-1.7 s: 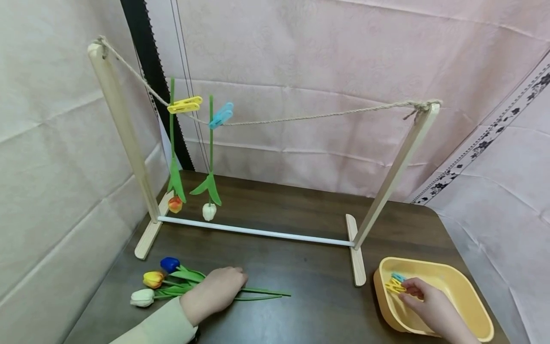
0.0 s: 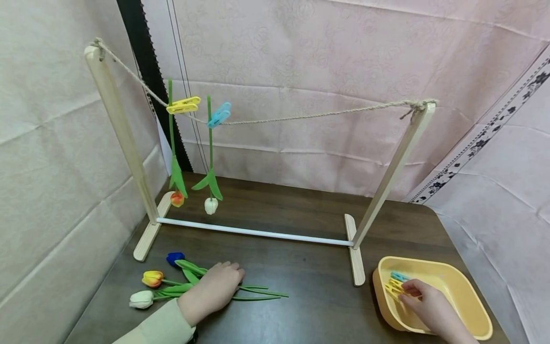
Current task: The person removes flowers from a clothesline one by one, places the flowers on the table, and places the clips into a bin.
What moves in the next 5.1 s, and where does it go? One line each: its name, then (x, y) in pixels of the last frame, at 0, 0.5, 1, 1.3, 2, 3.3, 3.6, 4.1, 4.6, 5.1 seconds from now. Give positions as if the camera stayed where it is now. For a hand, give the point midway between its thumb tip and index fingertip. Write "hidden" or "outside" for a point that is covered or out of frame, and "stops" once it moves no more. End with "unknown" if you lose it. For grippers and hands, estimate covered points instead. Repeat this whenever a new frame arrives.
white tulip: (211, 205) (211, 205) (211, 205) (211, 205) (211, 205) (209, 213) (207, 221) (199, 235) (183, 254) (169, 271)
blue clothespin: (219, 116) (219, 116) (219, 116) (219, 116) (219, 116) (215, 120) (223, 109) (259, 141) (314, 206) (361, 245)
left hand: (239, 283) (239, 270) (228, 216) (217, 180) (212, 158) (209, 164) (211, 169) (220, 186) (241, 228) (243, 258)
right hand: (397, 292) (382, 258) (331, 218) (290, 187) (237, 118) (221, 114) (233, 105) (267, 143) (319, 209) (368, 247)

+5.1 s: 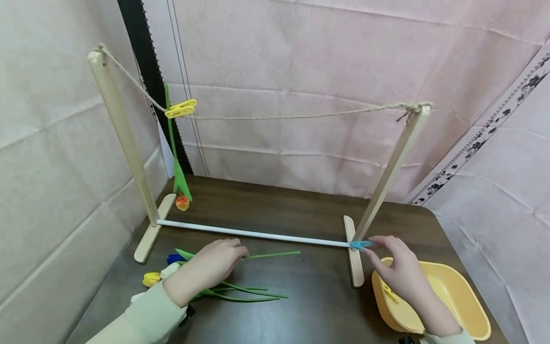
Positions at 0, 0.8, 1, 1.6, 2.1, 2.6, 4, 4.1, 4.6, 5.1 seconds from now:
white tulip: (169, 272) (165, 282) stops
blue clothespin: (360, 246) (405, 287) (402, 289) (399, 297) (401, 303) stops
yellow clothespin: (180, 109) (180, 109) (180, 109) (180, 109) (180, 109) (180, 109) (179, 112) (177, 113) (173, 117) (206, 107)
left hand: (242, 260) (239, 290) (238, 291) (240, 292) (240, 272) (218, 210) (174, 150) (174, 150) (172, 152) (183, 164)
right hand: (366, 248) (410, 287) (408, 290) (405, 292) (379, 264) (304, 210) (188, 110) (186, 110) (184, 114) (220, 108)

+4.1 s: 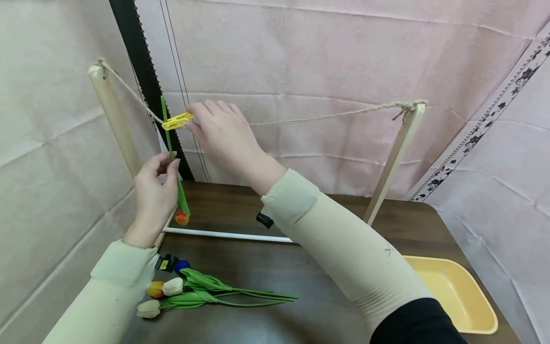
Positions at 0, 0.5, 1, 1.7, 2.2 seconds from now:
orange tulip: (181, 217) (182, 210) (186, 219) (168, 244) (154, 262)
yellow clothespin: (177, 121) (174, 126) (205, 114) (299, 192) (378, 244)
left hand: (175, 158) (173, 159) (185, 171) (214, 208) (231, 248)
right hand: (186, 118) (183, 122) (219, 115) (307, 198) (386, 249)

